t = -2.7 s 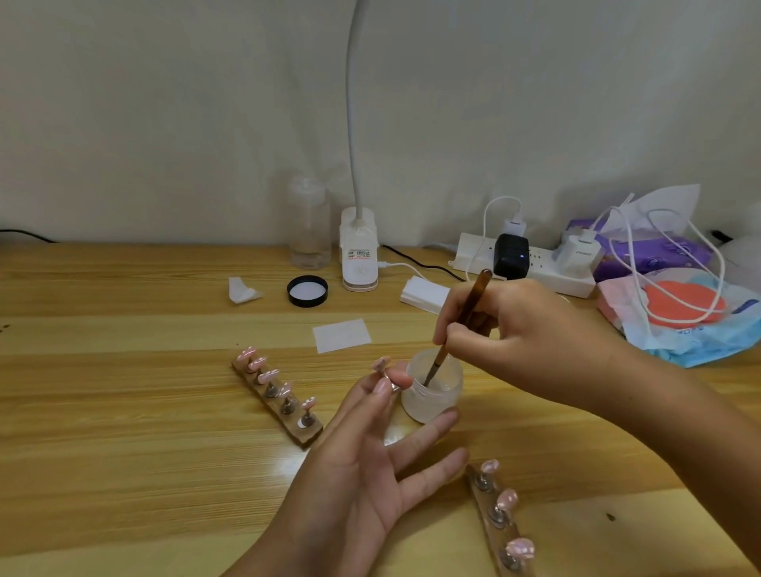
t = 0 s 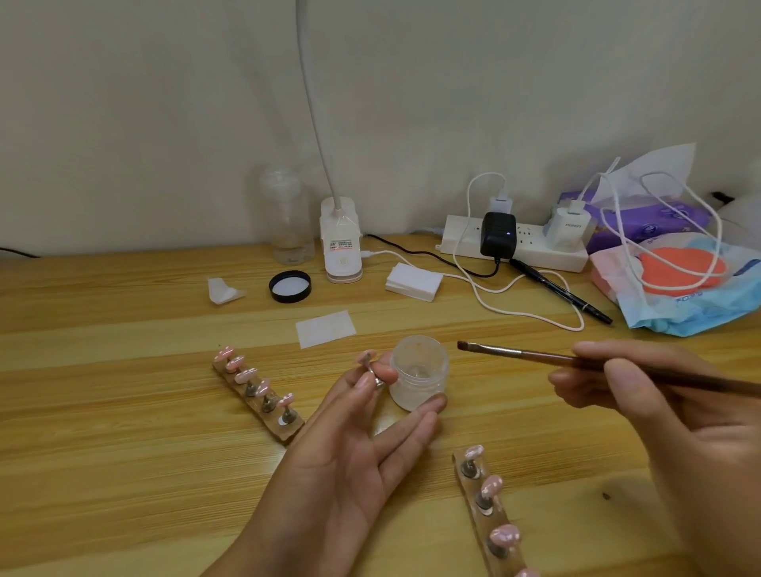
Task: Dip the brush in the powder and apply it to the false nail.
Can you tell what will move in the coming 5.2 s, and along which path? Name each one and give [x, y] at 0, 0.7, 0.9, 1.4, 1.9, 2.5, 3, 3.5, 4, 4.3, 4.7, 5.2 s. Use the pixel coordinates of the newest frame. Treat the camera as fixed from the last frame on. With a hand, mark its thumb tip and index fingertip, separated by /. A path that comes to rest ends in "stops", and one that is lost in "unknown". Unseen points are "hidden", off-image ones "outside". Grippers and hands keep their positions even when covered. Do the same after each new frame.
brown-handled nail brush: hidden [551, 351] [554, 351] [575, 407] hidden hidden hidden hidden [631, 388] [591, 399] [611, 407] [619, 405]
pink dotted false nail on metal stand: hidden [373, 364] [374, 364] [374, 364] hidden hidden hidden hidden [490, 466] [484, 465] [481, 468] [478, 463]

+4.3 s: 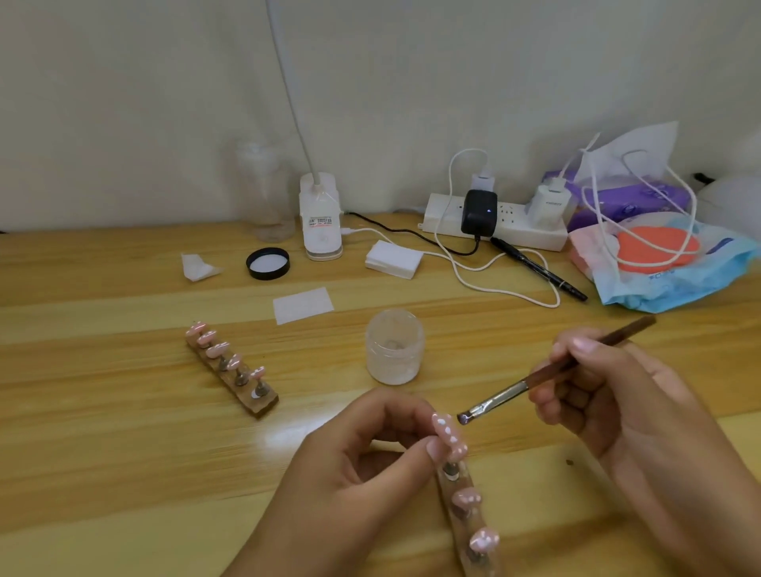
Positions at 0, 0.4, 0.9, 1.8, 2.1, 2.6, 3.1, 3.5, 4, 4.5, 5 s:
brown-handled nail brush: [554, 369] [570, 374] [578, 372] [571, 366] [563, 373] [585, 364] [607, 325] [575, 351] [570, 369] [563, 359] [557, 372]
pink dotted false nail on metal stand: [446, 431] [442, 434] [439, 429] [435, 432] [436, 432] [440, 433] [436, 420] [437, 423] [441, 426] [431, 413] [433, 421]
left hand: [452, 462]/[453, 441] [455, 463]/[449, 445] [455, 461]/[452, 441] [455, 462]/[449, 446] [460, 466]/[449, 451] [460, 470]/[455, 449] [453, 449]/[449, 433] [453, 449]/[447, 432] [454, 452]/[449, 437] [441, 439]/[445, 421] [442, 447]/[438, 434]
right hand: [572, 359]/[551, 373] [562, 356]/[557, 369] [577, 349]/[575, 371] [569, 342]/[568, 361] [576, 347]/[565, 367] [585, 327]/[585, 358] [649, 315]/[586, 300] [605, 353]/[572, 353] [569, 362]/[562, 361] [571, 347]/[562, 359] [561, 366]/[561, 377]

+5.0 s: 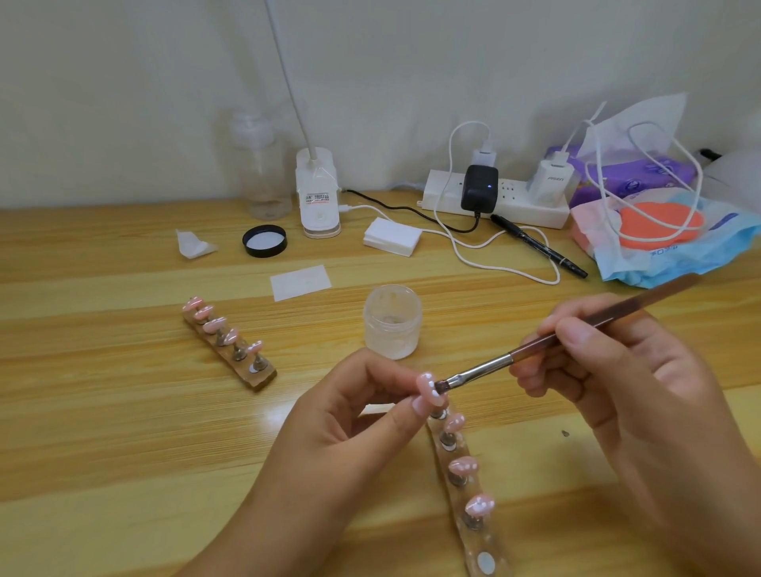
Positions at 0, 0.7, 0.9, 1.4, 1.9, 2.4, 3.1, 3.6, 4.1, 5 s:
brown-handled nail brush: [554, 339] [570, 332] [563, 335] [555, 336] [562, 326] [548, 336] [545, 341] [586, 337] [557, 306] [547, 288]
pink dotted false nail on metal stand: [429, 388] [429, 388] [430, 391] [433, 391] [425, 389] [427, 394] [427, 398] [410, 368] [367, 344] [352, 338]
left hand: [438, 412]/[435, 402] [440, 408]/[442, 400] [440, 410]/[440, 396] [435, 413]/[444, 392] [443, 419]/[437, 397] [445, 419]/[435, 408] [441, 419]/[437, 413] [419, 395]/[421, 381] [384, 362]/[381, 353] [378, 357]/[375, 349]
right hand: [559, 334]/[559, 343] [571, 312]/[566, 331] [601, 331]/[554, 325] [591, 324]/[548, 321] [603, 324]/[555, 316] [596, 335]/[542, 325] [580, 335]/[539, 328] [565, 354]/[550, 343] [523, 304]/[568, 387] [568, 286]/[520, 280]

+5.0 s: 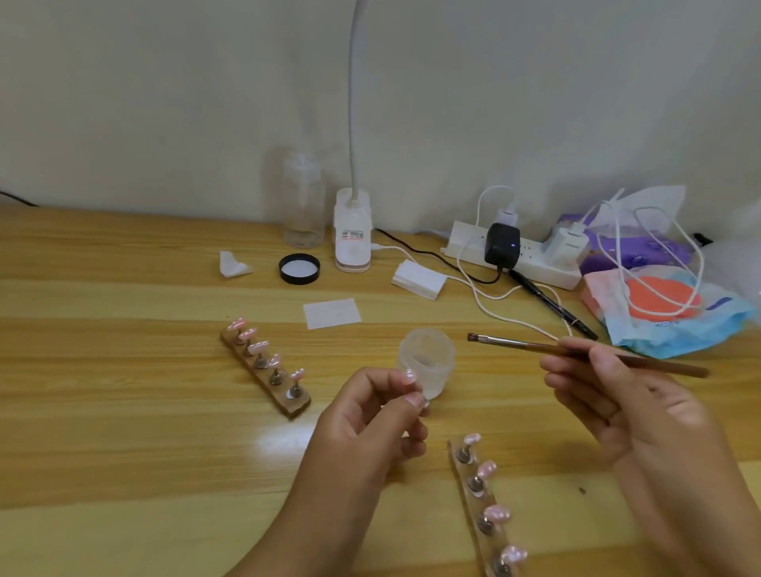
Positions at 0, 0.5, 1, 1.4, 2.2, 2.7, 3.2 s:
brown-handled nail brush: [580, 353] [564, 364] [609, 376] [597, 396] stops
pink dotted false nail on metal stand: [410, 379] [419, 382] [454, 400] stops
left hand: [433, 401]/[433, 393] [429, 409]/[439, 404] [464, 424]/[461, 408] [468, 432]/[465, 415] [467, 433]/[456, 423] [463, 434]/[462, 414] [463, 434]/[462, 419]
right hand: [601, 354]/[555, 342] [579, 354]/[537, 352] [639, 375]/[599, 382] [638, 394]/[573, 390] [655, 384]/[584, 381] [652, 386]/[575, 378] [665, 388]/[582, 379]

